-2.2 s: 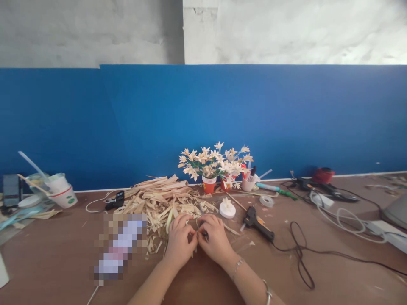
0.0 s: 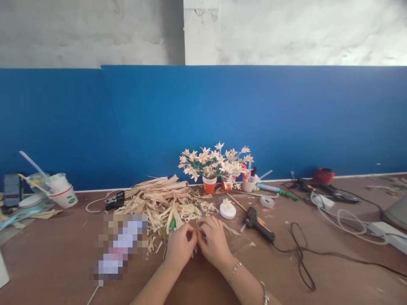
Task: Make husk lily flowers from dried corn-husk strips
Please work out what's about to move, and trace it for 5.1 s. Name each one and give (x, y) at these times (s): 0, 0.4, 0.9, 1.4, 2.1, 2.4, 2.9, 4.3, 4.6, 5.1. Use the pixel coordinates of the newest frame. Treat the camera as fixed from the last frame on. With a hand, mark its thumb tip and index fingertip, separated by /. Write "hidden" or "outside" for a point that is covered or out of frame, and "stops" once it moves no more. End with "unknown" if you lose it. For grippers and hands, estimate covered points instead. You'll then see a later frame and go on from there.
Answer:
small husk petal: (196, 248) (196, 248) (196, 248) (195, 247) (195, 231) (197, 230) (197, 232) (195, 230) (196, 230) (193, 231)
left hand: (193, 232)/(195, 236) (187, 229)/(189, 234) (181, 224)/(184, 224) (178, 225)/(186, 218) (190, 230)/(194, 228) (192, 232)/(197, 234) (192, 233)/(194, 238) (190, 231)/(193, 233) (193, 232)/(195, 236) (183, 227)/(185, 230)
right hand: (201, 231)/(198, 234) (203, 230)/(199, 233) (203, 232)/(197, 234) (202, 247)/(193, 243) (202, 233)/(198, 235) (202, 231)/(197, 229) (203, 230)/(201, 234) (203, 231)/(199, 229) (203, 231)/(200, 235) (203, 230)/(200, 234)

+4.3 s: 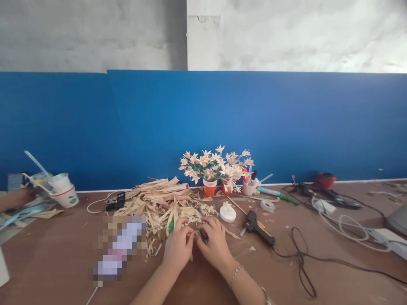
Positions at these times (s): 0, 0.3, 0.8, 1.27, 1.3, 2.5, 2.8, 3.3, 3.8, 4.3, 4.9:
small husk petal: (191, 257) (191, 257) (191, 257) (191, 257) (191, 257) (197, 234) (194, 231) (197, 232) stops
left hand: (190, 233)/(193, 236) (192, 235)/(194, 239) (183, 229)/(184, 232) (176, 227)/(182, 218) (176, 228)/(182, 218) (191, 236)/(193, 241) (188, 232)/(191, 236) (192, 234)/(195, 233) (192, 235)/(194, 241) (192, 233)/(195, 233) (190, 234)/(193, 239)
right hand: (203, 234)/(199, 232) (202, 234)/(199, 238) (203, 233)/(199, 237) (198, 246)/(189, 241) (198, 248)/(189, 244) (201, 235)/(200, 239) (208, 229)/(206, 232) (202, 233)/(199, 235) (203, 235)/(199, 238) (202, 232)/(200, 234) (205, 233)/(202, 237)

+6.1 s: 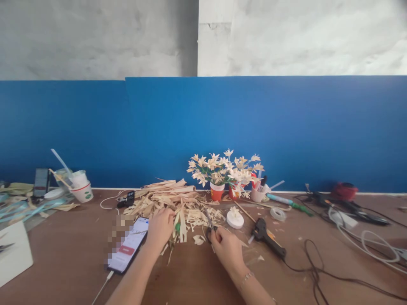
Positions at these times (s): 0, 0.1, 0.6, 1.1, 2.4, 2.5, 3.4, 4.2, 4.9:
long corn-husk strip: hidden hidden hidden (145, 171) (154, 193) (153, 195) (208, 236) (204, 247) (198, 246)
left hand: (169, 217)/(173, 219) (167, 220)/(169, 220) (160, 211)/(164, 213) (152, 180)/(156, 182) (151, 199)/(152, 198) (152, 199)/(153, 197) (205, 243)/(206, 240) (205, 246)/(200, 253) (199, 237)/(196, 246)
right hand: (215, 233)/(219, 245) (214, 232)/(219, 244) (214, 232)/(219, 245) (214, 232)/(219, 245) (213, 234)/(218, 246) (213, 234)/(218, 246) (211, 228)/(212, 236) (205, 239)/(202, 240) (196, 248)/(201, 255)

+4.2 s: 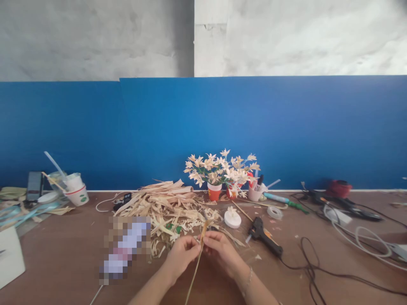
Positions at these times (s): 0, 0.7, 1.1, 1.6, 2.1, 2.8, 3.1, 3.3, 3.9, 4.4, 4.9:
long corn-husk strip: (201, 247) (196, 247) (196, 247) (192, 242) (196, 245) (199, 241) (198, 240) (197, 241) (183, 233) (168, 218) (173, 220)
left hand: (203, 246)/(198, 254) (196, 238)/(194, 247) (197, 242)/(195, 248) (191, 235)/(191, 246) (195, 239)/(194, 249) (195, 240)/(197, 246) (195, 242)/(196, 249) (194, 243)/(195, 249) (182, 232)/(180, 237) (171, 217)/(168, 222) (177, 220)/(172, 223)
right hand: (203, 239)/(199, 240) (194, 249)/(198, 255) (194, 246)/(197, 258) (200, 241)/(199, 249) (196, 247)/(199, 255) (200, 243)/(200, 249) (201, 242)/(200, 250) (200, 243)/(199, 250) (219, 225)/(219, 230) (214, 222)/(214, 230) (225, 219)/(226, 218)

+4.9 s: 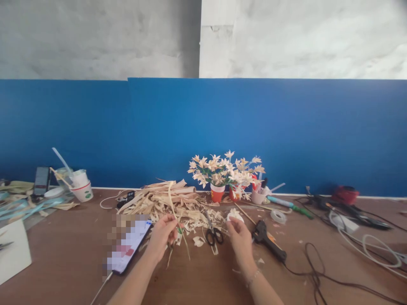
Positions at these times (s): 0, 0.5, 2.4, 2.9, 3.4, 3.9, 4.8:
left hand: (180, 220)/(175, 223) (180, 222)/(176, 222) (182, 226)/(182, 222) (194, 232)/(197, 228) (164, 219)/(166, 209) (160, 193)/(164, 193) (127, 220)/(142, 213)
right hand: (228, 221)/(228, 220) (214, 230)/(212, 231) (275, 196)/(279, 194) (202, 227)/(196, 221) (202, 235)/(195, 230) stops

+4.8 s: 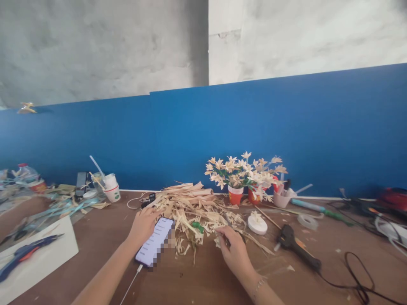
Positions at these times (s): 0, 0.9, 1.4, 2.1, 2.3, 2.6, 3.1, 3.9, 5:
small husk petal bundle: (217, 232) (214, 229) (215, 230) (217, 229) (254, 217) (258, 213) (214, 228) (211, 237) (214, 240)
left hand: (152, 220)/(163, 213) (211, 233)/(212, 234) (215, 236)/(216, 243) (206, 232)/(208, 236) (186, 217)/(188, 217) (170, 213)/(168, 215) (213, 233)/(211, 239) (212, 239)/(211, 241) (216, 234)/(221, 242)
right hand: (222, 237)/(215, 232) (221, 237)/(216, 227) (220, 237)/(216, 230) (222, 231)/(223, 229) (250, 218)/(252, 217) (259, 218)/(262, 217) (221, 232)/(215, 227) (216, 241)/(217, 244) (216, 238)/(214, 240)

